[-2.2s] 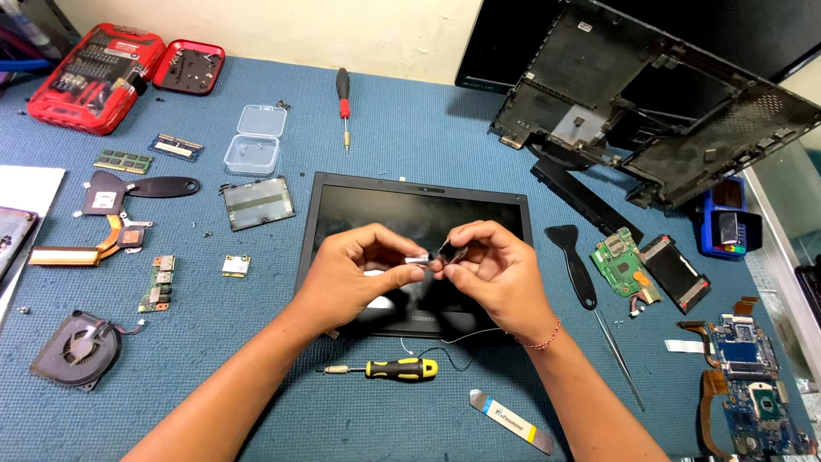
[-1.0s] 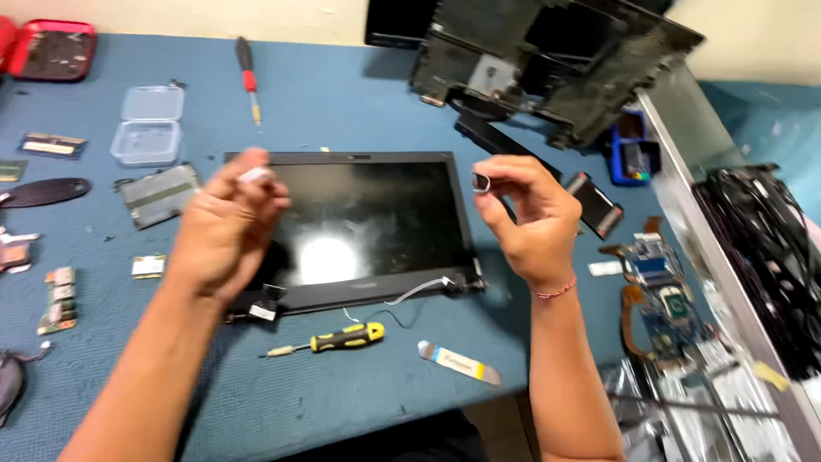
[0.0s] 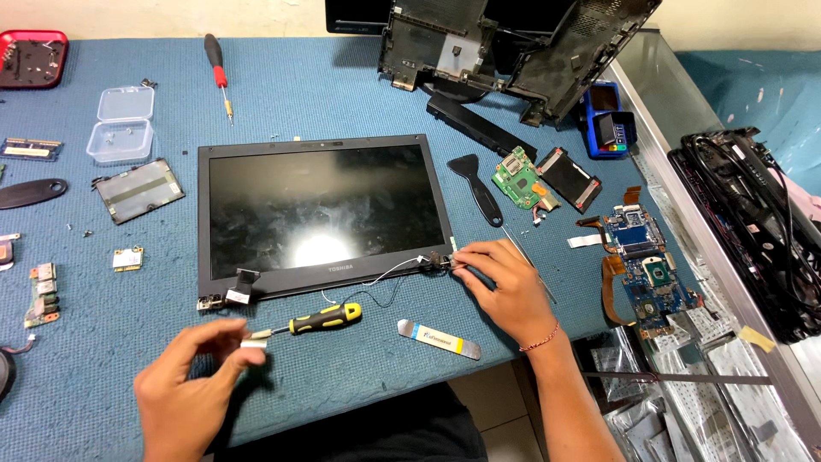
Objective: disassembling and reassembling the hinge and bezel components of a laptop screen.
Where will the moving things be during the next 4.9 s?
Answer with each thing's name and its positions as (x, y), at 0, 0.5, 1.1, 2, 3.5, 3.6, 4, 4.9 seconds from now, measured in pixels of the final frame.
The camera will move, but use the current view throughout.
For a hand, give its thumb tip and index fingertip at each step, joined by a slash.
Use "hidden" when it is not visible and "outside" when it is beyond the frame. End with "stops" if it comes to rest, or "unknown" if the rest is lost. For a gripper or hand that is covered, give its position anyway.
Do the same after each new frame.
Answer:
silver hinge cover: (254, 344) (249, 352) (245, 353) (246, 363) stops
left hand: (259, 343)/(241, 325) (259, 355)/(242, 334) (260, 347)/(247, 332) (436, 278)/(415, 279) (451, 328)/(455, 331) (456, 327)/(462, 308) (444, 285)/(429, 285) (446, 300)/(452, 295)
right hand: (457, 271)/(454, 257) (454, 266)/(450, 251) (459, 262)/(451, 250) (468, 258)/(466, 247) (462, 262)/(457, 253) (463, 263)/(459, 254) (466, 262)/(465, 254) (472, 259)/(462, 242)

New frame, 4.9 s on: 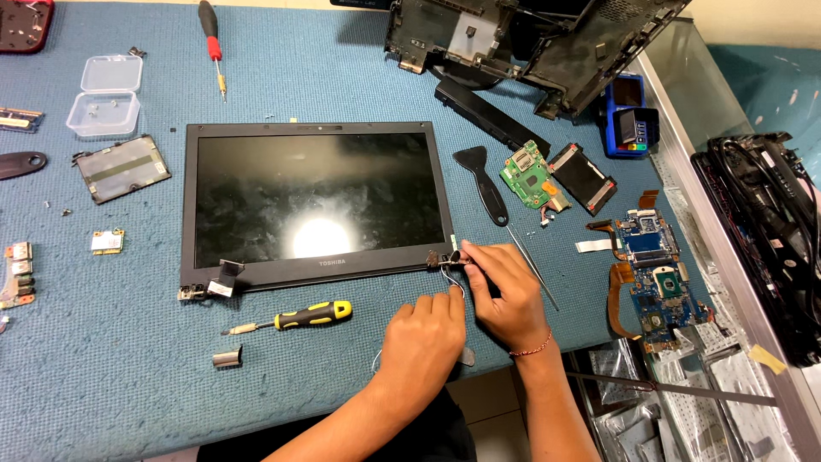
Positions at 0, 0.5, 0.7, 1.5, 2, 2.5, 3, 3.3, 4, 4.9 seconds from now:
left hand: (440, 303)/(447, 298) (442, 302)/(448, 300) (442, 305)/(446, 303) (409, 295)/(406, 289) (432, 269)/(415, 275) (432, 263)/(429, 245) (440, 270)/(436, 258) (439, 268)/(437, 260) (441, 264)/(437, 258) (442, 261)/(437, 259)
right hand: (471, 263)/(461, 244) (465, 264)/(463, 249) (465, 264)/(460, 254) (461, 263)/(453, 259) (456, 268)/(447, 262) (457, 269)/(448, 264) (459, 271)/(455, 260) stops

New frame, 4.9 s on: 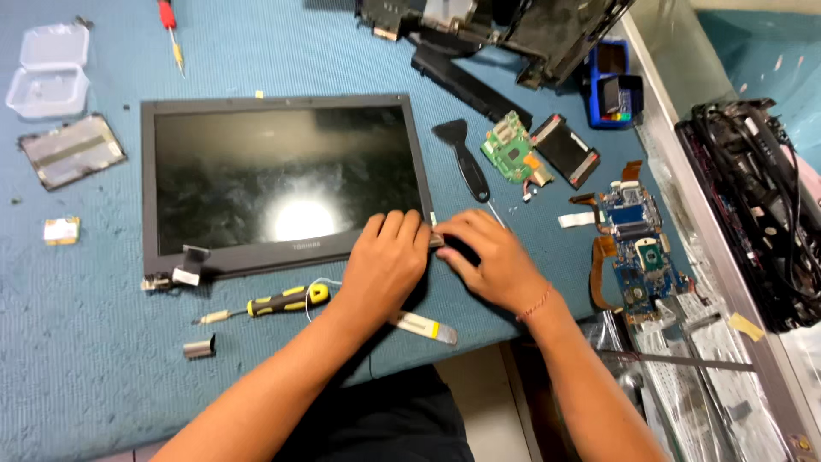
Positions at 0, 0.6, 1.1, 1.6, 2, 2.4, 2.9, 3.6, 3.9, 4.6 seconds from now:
Toshiba laptop screen assembly: (283, 184) (273, 169) (242, 134) (238, 126) (251, 147) (274, 185) (292, 178) stops
silver hinge cover: (199, 348) (199, 348) (199, 348) (199, 348) (199, 348) (199, 348) (199, 348) (129, 350) hidden hidden
silver hinge cover: (436, 240) (446, 208) (443, 149) (446, 143) (448, 180) (433, 245) stops
yellow and black screwdriver: (273, 304) (273, 304) (273, 304) (273, 304) (273, 304) (273, 304) (273, 304) (237, 313) (250, 306) (270, 76)
left hand: (424, 237)/(419, 235) (419, 201)/(434, 195) (428, 153)/(437, 130) (434, 142)/(441, 124) (435, 181)/(445, 166) (417, 246)/(424, 244) (375, 286)/(401, 265) (79, 379)/(88, 364) (76, 367)/(90, 351) (184, 328)/(169, 300)
right hand: (441, 247)/(433, 234) (441, 223)/(457, 182) (439, 163)/(451, 129) (440, 156)/(452, 121) (527, 186)/(536, 163) (443, 308)/(444, 299) (411, 337)/(413, 319) (243, 310)/(252, 308) (273, 289)/(279, 312) (267, 87)/(270, 71)

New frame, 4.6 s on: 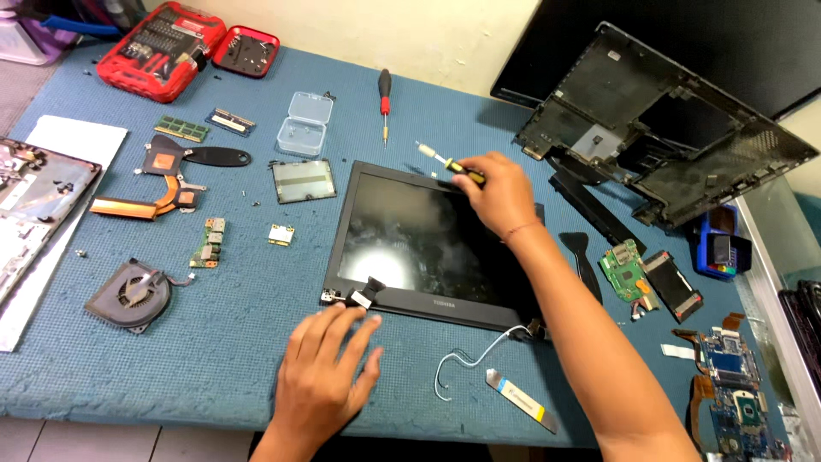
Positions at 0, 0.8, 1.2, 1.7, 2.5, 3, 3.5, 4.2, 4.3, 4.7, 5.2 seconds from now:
Toshiba laptop screen assembly: (436, 244) (436, 244) (436, 244) (436, 244) (436, 244) (436, 244) (436, 244) (439, 245) (437, 243) (453, 234) (458, 205)
silver hinge cover: (549, 334) (549, 334) (549, 334) (549, 334) (549, 334) (549, 334) (549, 334) (576, 318) (580, 316) (599, 304) hidden
yellow and black screwdriver: (459, 169) (482, 348) (519, 385) (538, 407) (585, 435) (589, 433) (584, 427) (597, 347) (591, 350) (677, 348) (721, 289)
left hand: (377, 346)/(376, 320) (419, 342)/(420, 325) (411, 346)/(415, 339) (439, 365)/(445, 361) (457, 366)/(458, 360) (460, 369)/(461, 363) (480, 390)/(479, 381) (461, 328)/(474, 306) (459, 322)/(470, 310) (506, 296)/(523, 283) (642, 266)/(660, 257)
right hand: (455, 177)/(460, 166) (501, 341)/(483, 340) (531, 373)/(512, 366) (543, 385)/(518, 378) (550, 421)/(545, 388) (560, 419)/(551, 389) (563, 406)/(547, 396) (556, 342)/(576, 352) (556, 342)/(570, 353) (598, 311)/(618, 331) (629, 265)/(659, 289)

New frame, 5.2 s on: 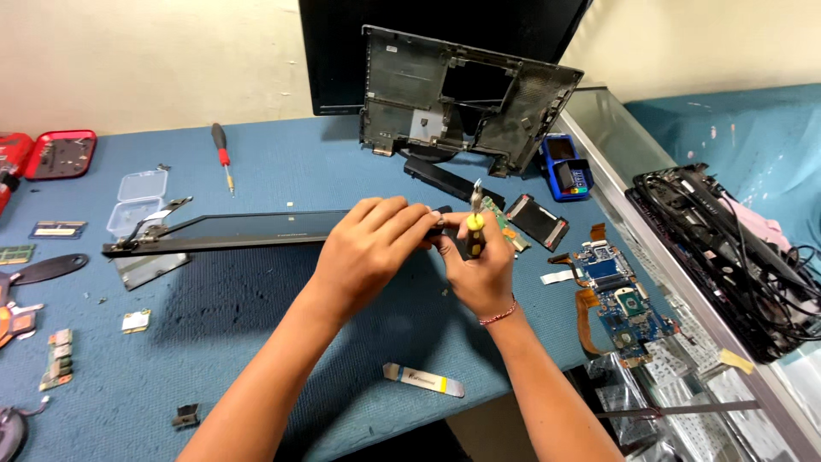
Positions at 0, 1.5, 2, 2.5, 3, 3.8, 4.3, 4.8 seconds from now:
Toshiba laptop screen assembly: (285, 231) (277, 212) stops
yellow and black screwdriver: (475, 226) (493, 183) (476, 182) (478, 195) (475, 193) (484, 190) (485, 184) (472, 194)
left hand: (426, 228)/(434, 215) (434, 199)/(435, 183) (431, 202)/(437, 184) (431, 197)/(423, 194) (428, 198)/(424, 196) (428, 198)/(433, 193) (429, 200)/(430, 193) (435, 197)/(431, 194)
right hand: (434, 229)/(461, 240) (478, 195)/(492, 166) (490, 192)/(468, 161) (484, 210)/(439, 170) (501, 176)/(420, 187) (464, 212)/(484, 181) (505, 188)/(442, 175) (481, 194)/(437, 188)

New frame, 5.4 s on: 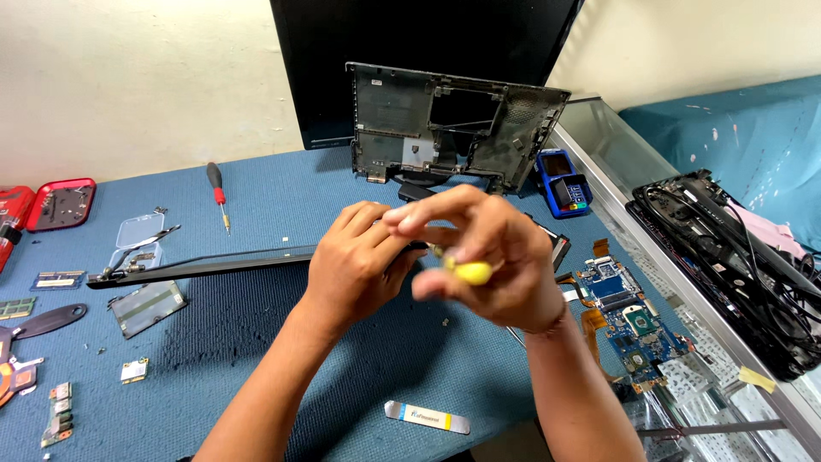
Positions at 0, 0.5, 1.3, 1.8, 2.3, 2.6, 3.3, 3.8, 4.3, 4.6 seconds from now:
Toshiba laptop screen assembly: (266, 259) (267, 262) (307, 311) (306, 300) stops
silver hinge cover: hidden hidden outside outside outside outside (177, 456) (270, 443) (355, 431) (316, 420)
yellow and black screwdriver: (463, 267) (448, 272) (473, 339) (507, 333) (481, 342) (329, 403) (368, 388) (307, 415) (407, 370) (439, 366)
left hand: (418, 243)/(408, 236) (414, 243)/(412, 237) (422, 327)/(420, 340) (402, 405)/(397, 379) outside outside outside/(164, 446) (168, 461)/(179, 448) (358, 457)/(335, 430) (312, 430)/(309, 411)
right hand: (428, 290)/(460, 262) (425, 312)/(427, 270) (456, 340)/(452, 321) (491, 328)/(484, 324) (501, 344)/(505, 312) (346, 404)/(353, 377) (389, 354)/(375, 340) (292, 438)/(286, 428) (387, 376)/(384, 368) (419, 372)/(410, 367)

